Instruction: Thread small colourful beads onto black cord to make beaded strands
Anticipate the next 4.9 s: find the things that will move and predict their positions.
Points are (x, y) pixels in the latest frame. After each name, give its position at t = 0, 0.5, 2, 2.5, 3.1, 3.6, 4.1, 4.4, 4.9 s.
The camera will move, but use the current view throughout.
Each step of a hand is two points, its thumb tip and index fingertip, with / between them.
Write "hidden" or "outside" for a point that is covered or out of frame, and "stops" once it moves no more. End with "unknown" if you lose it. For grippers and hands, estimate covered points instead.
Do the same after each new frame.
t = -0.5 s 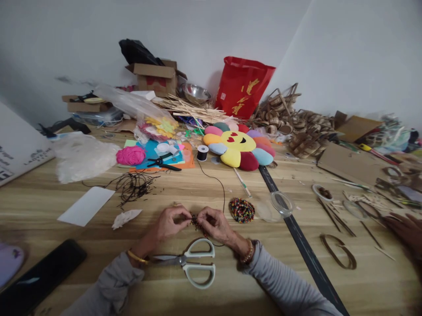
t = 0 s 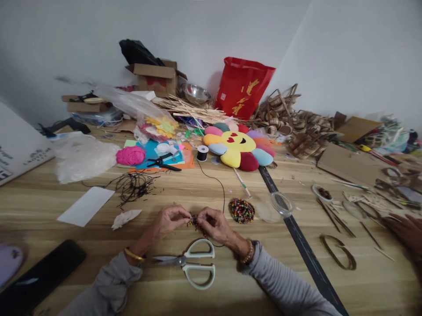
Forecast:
left hand: (190, 220)/(190, 219) (190, 220)/(191, 220) (193, 225)/(191, 226) (191, 222)/(187, 225) (195, 222)/(192, 225) (197, 227)/(197, 231) (200, 227)/(199, 233) (199, 226)/(201, 230) (192, 218)/(192, 218)
right hand: (198, 220)/(198, 223) (198, 221)/(198, 224) (194, 228)/(195, 226) (198, 226)/(202, 234) (194, 226)/(195, 224) (199, 223)/(200, 223) (200, 220)/(201, 218) (200, 218)/(203, 217) (198, 221)/(199, 223)

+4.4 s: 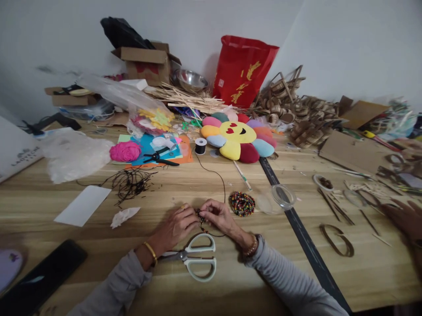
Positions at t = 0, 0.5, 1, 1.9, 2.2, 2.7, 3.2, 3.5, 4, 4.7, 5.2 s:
left hand: (199, 222)/(201, 225) (191, 214)/(191, 214) (193, 216)/(190, 214) (194, 219)/(192, 216) (193, 219)/(192, 216) (193, 219)/(192, 217) (196, 222)/(194, 219) (197, 223)/(193, 223) (192, 218)/(189, 220) (193, 214)/(194, 213) (197, 222)/(199, 225)
right hand: (200, 215)/(202, 213) (197, 218)/(198, 219) (200, 216)/(199, 218) (200, 218)/(199, 219) (201, 218)/(200, 220) (200, 219)/(199, 220) (198, 223)/(196, 224) (198, 225)/(196, 221) (206, 215)/(206, 220) (199, 218)/(198, 219) (201, 215)/(202, 217)

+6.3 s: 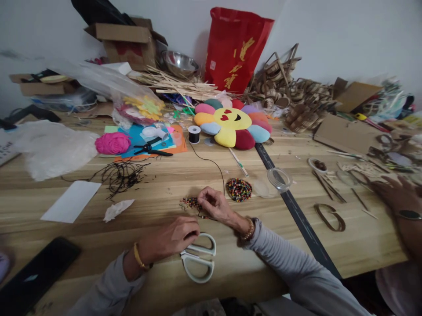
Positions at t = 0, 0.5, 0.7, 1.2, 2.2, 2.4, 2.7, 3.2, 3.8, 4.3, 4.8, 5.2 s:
white-handled scissors: (187, 252) (181, 264) (183, 264) (185, 262) (189, 257) stops
black cord with threaded beads: (198, 203) (199, 203) (199, 202) (199, 202) (199, 201) (198, 201) (198, 200) (197, 201) (197, 201) (198, 200) (202, 194) (203, 193)
left hand: (196, 235)/(196, 241) (192, 246)/(191, 252) (192, 248)/(194, 255) (188, 241)/(194, 244) (190, 240)/(195, 243) (190, 238)/(193, 244) (184, 206)/(182, 211) (192, 201)/(190, 200) (183, 234)/(181, 239) (150, 186)/(150, 190) (191, 214)/(192, 221) (195, 210)/(196, 215)
right hand: (198, 200)/(201, 202) (198, 200)/(200, 202) (197, 200)/(200, 202) (198, 200)/(201, 203) (198, 201)/(199, 202) (197, 201)/(199, 203) (199, 201)/(198, 203) (199, 201)/(199, 204) (198, 201)/(199, 203) (198, 200)/(199, 203) (202, 192)/(204, 195) (203, 191)/(204, 195)

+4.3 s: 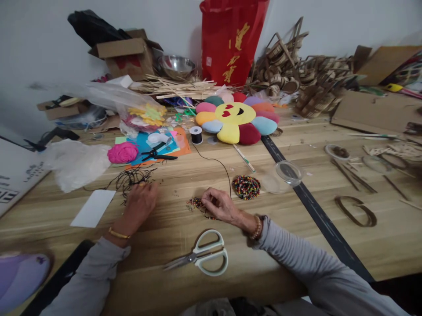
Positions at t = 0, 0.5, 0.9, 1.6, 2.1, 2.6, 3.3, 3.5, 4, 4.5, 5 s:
left hand: (157, 190)/(157, 194) (197, 215)/(198, 221) (201, 211)/(203, 215) (153, 182)/(154, 180) (189, 198)/(190, 196) (194, 206)/(196, 202) (192, 205)/(194, 203) (192, 204)/(195, 204) (191, 204)/(195, 205) (189, 202)/(193, 203) (192, 204)/(193, 201)
right hand: (203, 201)/(204, 204) (205, 193)/(208, 195) (206, 192)/(208, 195) (206, 194)/(208, 196) (203, 202)/(203, 205) (202, 205)/(203, 209) stops

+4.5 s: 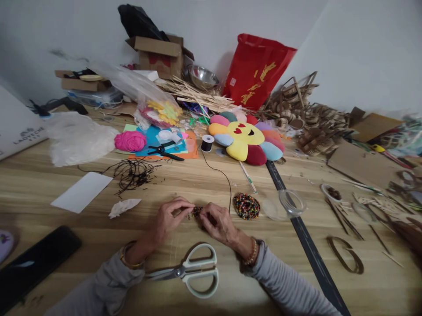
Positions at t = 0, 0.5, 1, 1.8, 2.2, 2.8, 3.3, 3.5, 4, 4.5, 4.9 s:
left hand: (192, 208)/(195, 210) (194, 211)/(194, 208) (193, 212)/(194, 211) (193, 213)/(196, 212) (194, 213)/(195, 212) (195, 217)/(195, 214) (197, 217)/(197, 220) (196, 215)/(196, 218) (194, 212)/(195, 215) (186, 209)/(188, 212) (184, 209)/(186, 211)

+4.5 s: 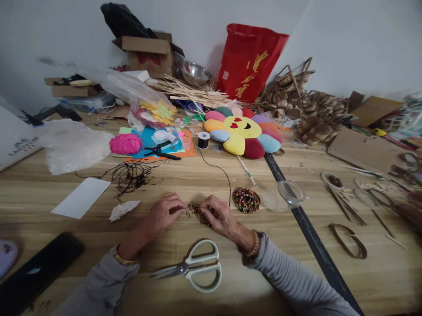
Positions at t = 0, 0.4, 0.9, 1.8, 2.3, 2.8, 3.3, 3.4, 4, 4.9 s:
left hand: (185, 208)/(187, 211) (183, 207)/(185, 209) (186, 208)/(190, 211) (190, 211)/(191, 210) (193, 218)/(193, 221) (179, 206)/(181, 207) (171, 191)/(174, 179) (178, 188)/(178, 174) (183, 192)/(185, 180) (180, 206)/(186, 204)

